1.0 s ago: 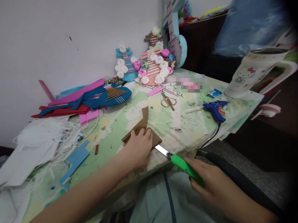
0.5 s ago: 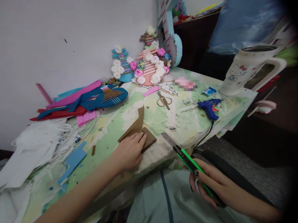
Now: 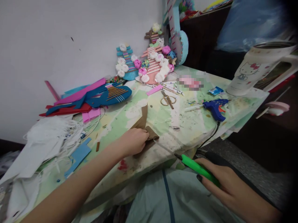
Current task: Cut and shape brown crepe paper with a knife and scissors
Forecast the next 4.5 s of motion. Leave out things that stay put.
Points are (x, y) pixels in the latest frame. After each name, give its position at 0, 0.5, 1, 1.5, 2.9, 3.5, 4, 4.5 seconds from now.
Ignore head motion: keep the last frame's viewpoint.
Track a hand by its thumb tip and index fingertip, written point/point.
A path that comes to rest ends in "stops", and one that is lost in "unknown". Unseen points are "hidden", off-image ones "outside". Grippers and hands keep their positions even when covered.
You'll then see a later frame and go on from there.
green utility knife: (194, 165) (183, 161) (179, 165) (180, 164) (183, 160) (189, 152) (186, 157) (183, 152)
left hand: (143, 140)/(146, 142) (145, 138)/(146, 143) (147, 139)/(149, 135) (146, 146)/(151, 137) (159, 146)/(150, 129) (158, 145)/(150, 129) unknown
right hand: (200, 177)/(190, 166) (191, 171)/(181, 158) (185, 174)/(177, 161) (186, 173)/(177, 156) (189, 168)/(179, 151) (195, 159)/(185, 145) (191, 168)/(184, 151) (190, 161)/(182, 146)

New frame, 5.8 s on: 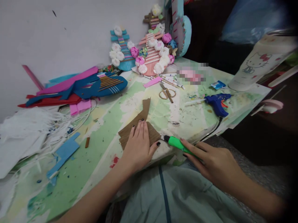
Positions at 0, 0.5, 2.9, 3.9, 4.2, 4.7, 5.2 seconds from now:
green utility knife: (182, 146) (185, 148) (171, 152) (182, 146) (182, 142) (185, 142) (183, 144)
right hand: (188, 155)/(181, 140) (194, 160)/(185, 143) (178, 162)/(169, 145) (189, 155)/(181, 140) (190, 150)/(181, 136) (192, 149)/(183, 136) (190, 154)/(181, 139)

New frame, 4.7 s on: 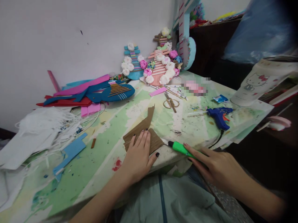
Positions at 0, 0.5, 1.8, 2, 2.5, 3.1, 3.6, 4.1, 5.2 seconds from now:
green utility knife: (186, 151) (184, 153) (180, 148) (185, 149) (181, 148) (179, 144) (179, 143) (188, 139) (189, 121)
left hand: (156, 152)/(151, 134) (156, 152)/(150, 134) (156, 153)/(151, 134) (157, 153)/(151, 134) (157, 152)/(151, 134) (157, 153)/(151, 134) (157, 153)/(151, 134) (157, 153)/(151, 134) (123, 114)/(124, 116)
right hand: (193, 160)/(184, 145) (190, 164)/(182, 148) (188, 157)/(181, 144) (189, 158)/(182, 144) (186, 157)/(180, 143) (185, 151)/(179, 139) (185, 151)/(179, 138) (193, 146)/(187, 133) (161, 137)/(153, 126)

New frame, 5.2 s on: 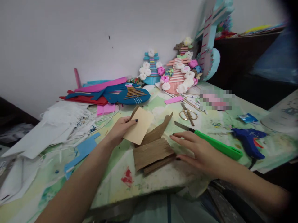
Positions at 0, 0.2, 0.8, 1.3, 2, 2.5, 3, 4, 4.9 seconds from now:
large brown crepe paper sheet: (154, 152) (153, 152) (147, 141) (150, 144) (146, 150) (147, 151) (143, 153) (150, 157) (150, 157)
cream rectangular card: (139, 126) (134, 121) stops
folded brown crepe paper rectangle: (135, 111) (122, 112) (120, 110) (123, 112) stops
ragged brown crepe paper piece: hidden hidden (132, 102) (139, 98) (147, 98) (150, 105) (143, 105) (133, 113) (130, 116)
left hand: (140, 121)/(139, 123) (133, 117)/(132, 117) (131, 116)/(129, 113) (148, 124)/(145, 121) (150, 129)/(150, 131) (150, 134)/(151, 137) (143, 130)/(141, 138) (141, 121)/(139, 124) (137, 122)/(136, 120)
right hand: (179, 154)/(170, 139) (161, 143)/(158, 146) (147, 109)/(149, 108) (148, 112)/(149, 108) (149, 118)/(150, 114) (149, 112)/(154, 118) (156, 108)/(156, 109) (141, 118)/(142, 113) (142, 119)/(143, 120)

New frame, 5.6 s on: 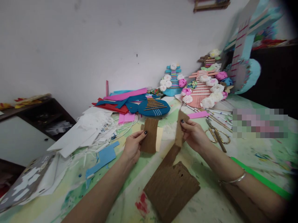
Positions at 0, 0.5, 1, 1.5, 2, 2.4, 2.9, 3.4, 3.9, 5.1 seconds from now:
large brown crepe paper sheet: (171, 189) (171, 189) (171, 189) (171, 189) (171, 189) (171, 189) (171, 189) (171, 189) (172, 190) (146, 156)
folded brown crepe paper rectangle: (147, 130) (147, 130) (145, 130) (133, 121) (157, 135) (161, 134) (164, 136) (172, 127) (182, 123) (180, 117)
ragged brown crepe paper piece: (182, 128) (166, 140) (174, 129) stops
left hand: (149, 132)/(147, 131) (161, 140)/(156, 136) (149, 139)/(146, 133) (133, 124)/(127, 122) (160, 145)/(158, 134) (157, 139)/(154, 137) (158, 139)/(158, 133) (161, 141)/(158, 136) (170, 176)/(170, 169) (137, 131)/(137, 125)
right hand: (180, 122)/(178, 120) (166, 134)/(168, 129) (178, 126)/(182, 113) (168, 133)/(166, 128) (162, 140)/(163, 136) (167, 133)/(167, 134) (168, 135)/(166, 133) (175, 126)/(177, 123) (181, 121)/(180, 116) (165, 158)/(166, 154)

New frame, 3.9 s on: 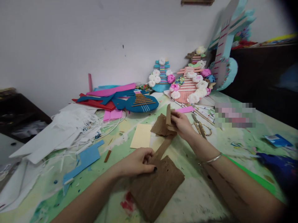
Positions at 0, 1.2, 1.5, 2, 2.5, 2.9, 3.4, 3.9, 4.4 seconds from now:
large brown crepe paper sheet: (157, 185) (130, 154) (134, 148) (141, 149) (138, 152) (140, 149) (143, 147) (135, 145) (136, 143)
cream rectangular card: (142, 136) (142, 136) (142, 136) (142, 136) (142, 136) (142, 136) (147, 118) (155, 150) (155, 151)
left hand: (156, 171)/(157, 164) (122, 128)/(122, 122) (115, 121)/(114, 119) (116, 125)/(112, 122) (111, 131)/(109, 126) (131, 128)/(130, 124) (137, 109)/(135, 110) (160, 158)/(162, 155) (161, 167)/(166, 160)
right hand: (168, 116)/(168, 111) (151, 154)/(152, 149) (157, 141)/(157, 135) (157, 141)/(157, 137) (167, 153)/(163, 145) (164, 143)/(164, 139) (161, 139)/(161, 140) (168, 144)/(166, 139) (168, 143)/(167, 140)

